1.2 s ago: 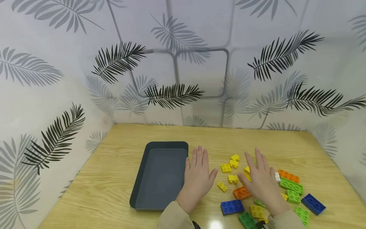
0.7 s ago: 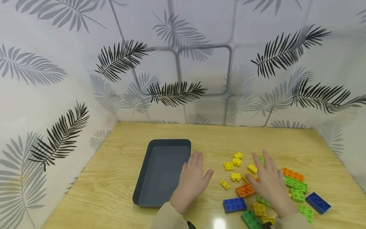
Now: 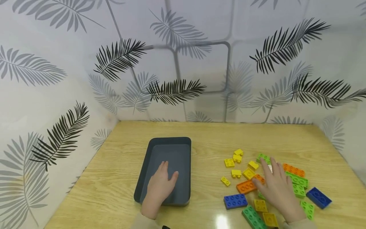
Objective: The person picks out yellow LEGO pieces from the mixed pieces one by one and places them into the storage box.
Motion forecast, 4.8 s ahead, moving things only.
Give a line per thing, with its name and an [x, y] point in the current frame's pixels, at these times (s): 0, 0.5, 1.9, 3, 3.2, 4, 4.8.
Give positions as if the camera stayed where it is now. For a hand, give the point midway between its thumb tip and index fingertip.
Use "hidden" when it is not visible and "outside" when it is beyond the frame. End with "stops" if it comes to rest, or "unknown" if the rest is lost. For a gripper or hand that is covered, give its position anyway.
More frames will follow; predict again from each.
dark gray storage tray: [164, 170] [164, 170] [168, 169] [171, 170] [175, 171] [192, 176] [193, 176]
yellow square LEGO plate: [270, 219] [270, 219] [270, 219] [270, 217] [270, 217] [272, 219] [261, 193]
left hand: [175, 163] [151, 167] [143, 184] [148, 189] [151, 191] [167, 194] [167, 192]
right hand: [250, 163] [250, 173] [259, 212] [259, 214] [259, 214] [262, 216] [251, 192]

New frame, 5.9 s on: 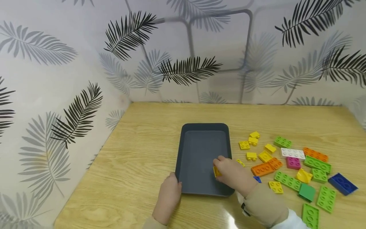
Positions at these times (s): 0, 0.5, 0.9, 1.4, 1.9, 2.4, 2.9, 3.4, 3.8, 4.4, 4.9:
yellow square LEGO plate: [216, 170] [209, 177] [208, 179] [208, 179] [212, 178] stops
right hand: [214, 168] [208, 173] [207, 174] [207, 175] [212, 168] [228, 164] [245, 166] [263, 175] [268, 182] stops

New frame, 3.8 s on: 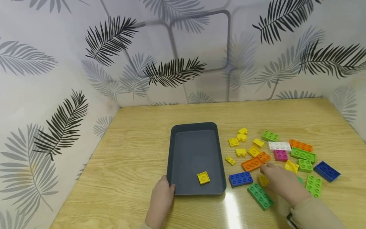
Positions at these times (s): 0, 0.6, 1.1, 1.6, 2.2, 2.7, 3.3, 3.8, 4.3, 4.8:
yellow square LEGO plate: [263, 181] [262, 180] [261, 180] [260, 175] [243, 164] [222, 162] [198, 169] [189, 178] [185, 185] [185, 186]
right hand: [257, 177] [256, 177] [256, 176] [253, 172] [239, 163] [220, 158] [199, 164] [189, 171] [185, 175] [185, 177]

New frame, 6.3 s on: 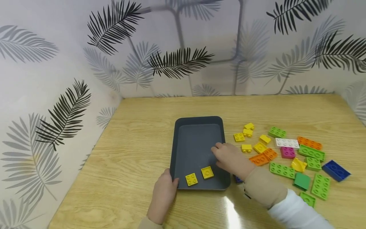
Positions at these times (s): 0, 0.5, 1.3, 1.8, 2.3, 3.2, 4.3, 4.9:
right hand: [213, 154] [230, 151] [255, 152] [269, 154] [286, 160] [287, 160] [286, 161] [283, 163]

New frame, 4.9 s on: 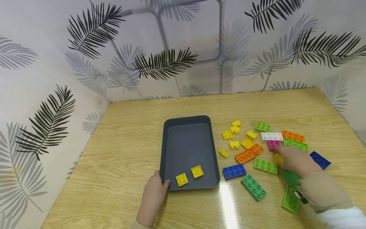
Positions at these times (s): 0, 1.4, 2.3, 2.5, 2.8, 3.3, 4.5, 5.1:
yellow curved LEGO piece: [278, 158] [273, 153] [255, 148] [248, 147] [235, 145] [218, 144] [202, 159] [205, 157]
right hand: [269, 158] [265, 154] [249, 149] [243, 147] [231, 145] [215, 143] [200, 153] [201, 149]

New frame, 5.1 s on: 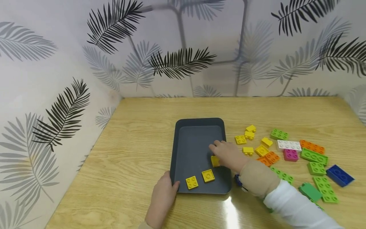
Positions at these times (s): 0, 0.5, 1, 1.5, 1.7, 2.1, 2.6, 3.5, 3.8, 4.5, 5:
small yellow LEGO brick: [248, 151] [247, 151] [246, 151] [245, 151] [245, 151] [244, 152] [240, 149] [225, 144] [219, 144] [206, 152] [199, 161]
right hand: [213, 152] [223, 147] [233, 147] [241, 148] [242, 150] [240, 150] [235, 147] [222, 141] [217, 142] [205, 150] [198, 157]

